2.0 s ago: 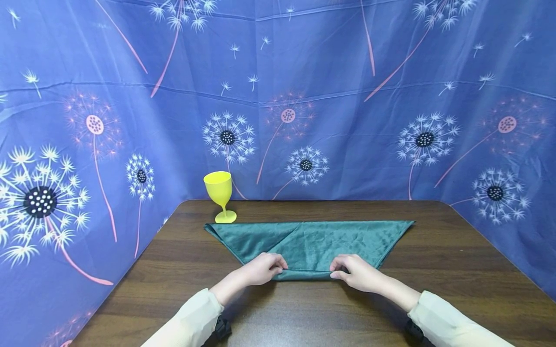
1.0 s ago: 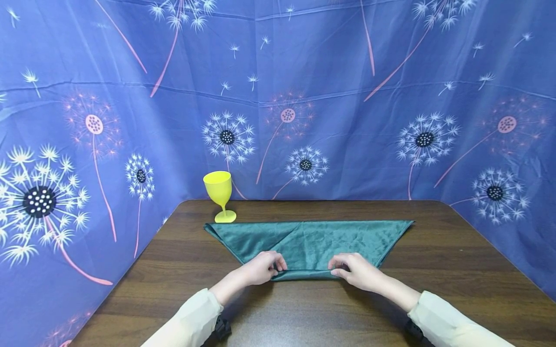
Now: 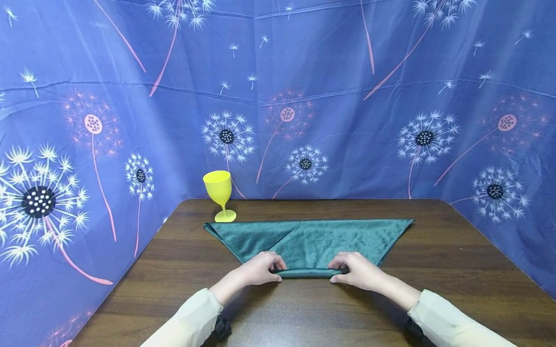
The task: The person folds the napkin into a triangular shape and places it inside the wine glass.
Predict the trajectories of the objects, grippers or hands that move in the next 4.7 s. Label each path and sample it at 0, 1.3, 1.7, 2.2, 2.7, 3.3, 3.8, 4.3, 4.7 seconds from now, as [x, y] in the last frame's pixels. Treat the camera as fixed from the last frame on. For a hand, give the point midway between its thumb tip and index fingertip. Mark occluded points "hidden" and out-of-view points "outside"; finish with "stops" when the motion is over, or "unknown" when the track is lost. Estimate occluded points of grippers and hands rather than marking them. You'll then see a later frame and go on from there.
left hand: [288, 278] [287, 271] [287, 271] [287, 271] [285, 271] [282, 271] [279, 270] [283, 274] [285, 278]

